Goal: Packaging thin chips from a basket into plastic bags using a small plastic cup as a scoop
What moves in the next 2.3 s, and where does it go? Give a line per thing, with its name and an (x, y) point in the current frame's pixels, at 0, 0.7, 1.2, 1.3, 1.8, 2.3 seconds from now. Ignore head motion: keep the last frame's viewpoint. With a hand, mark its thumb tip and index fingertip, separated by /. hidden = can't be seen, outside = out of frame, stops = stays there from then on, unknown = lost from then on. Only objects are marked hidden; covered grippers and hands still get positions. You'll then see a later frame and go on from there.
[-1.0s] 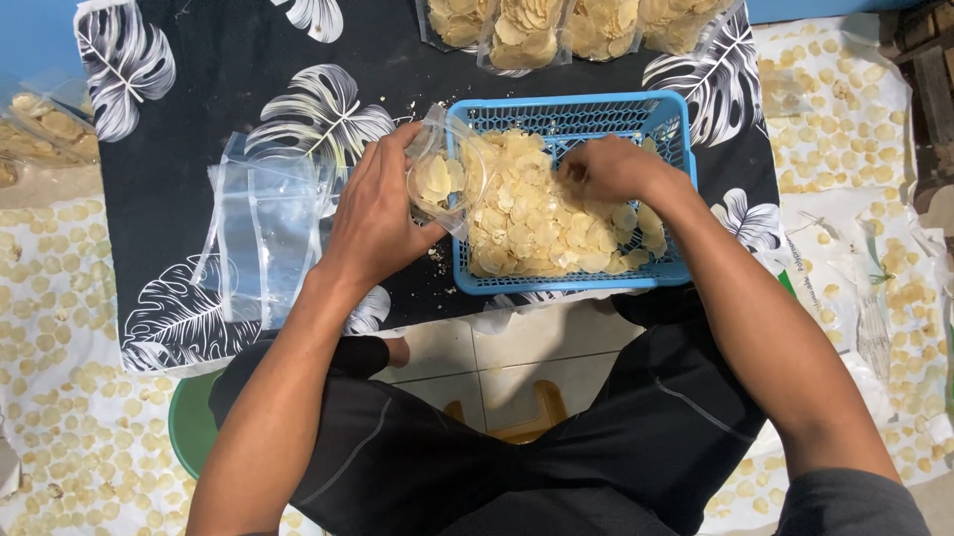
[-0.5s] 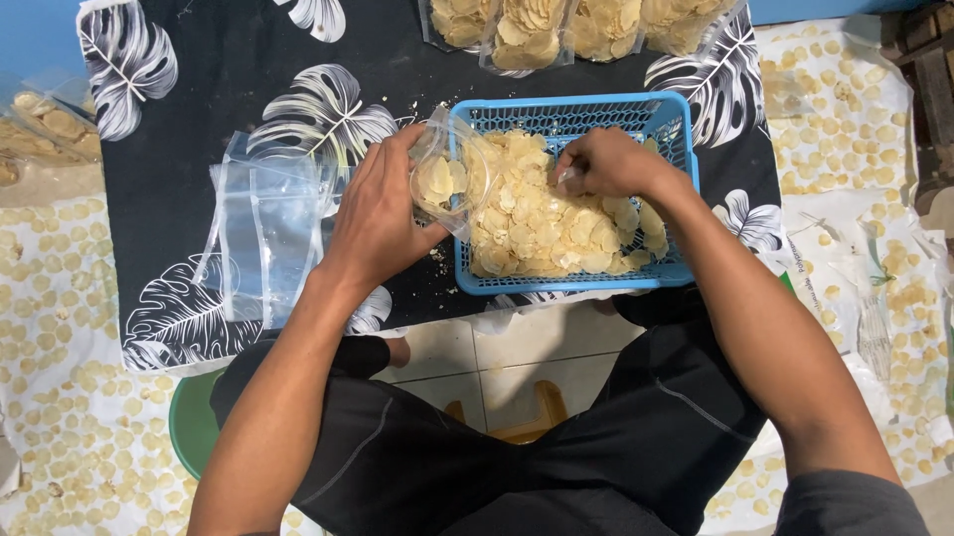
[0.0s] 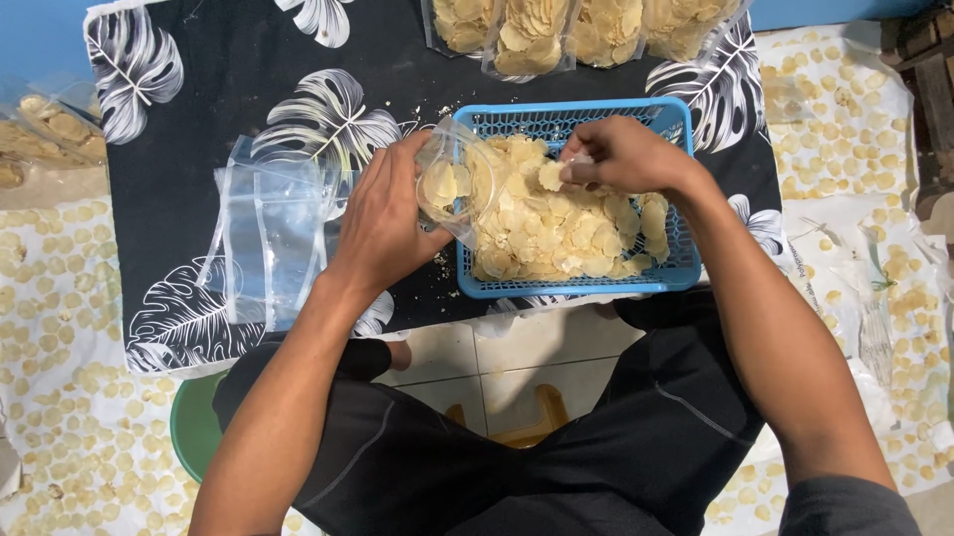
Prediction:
right hand: (570, 177)/(566, 169) (512, 179)/(510, 136) (571, 212)/(563, 196) (565, 212)/(563, 195) (564, 185)/(566, 178) (559, 229)/(558, 216)

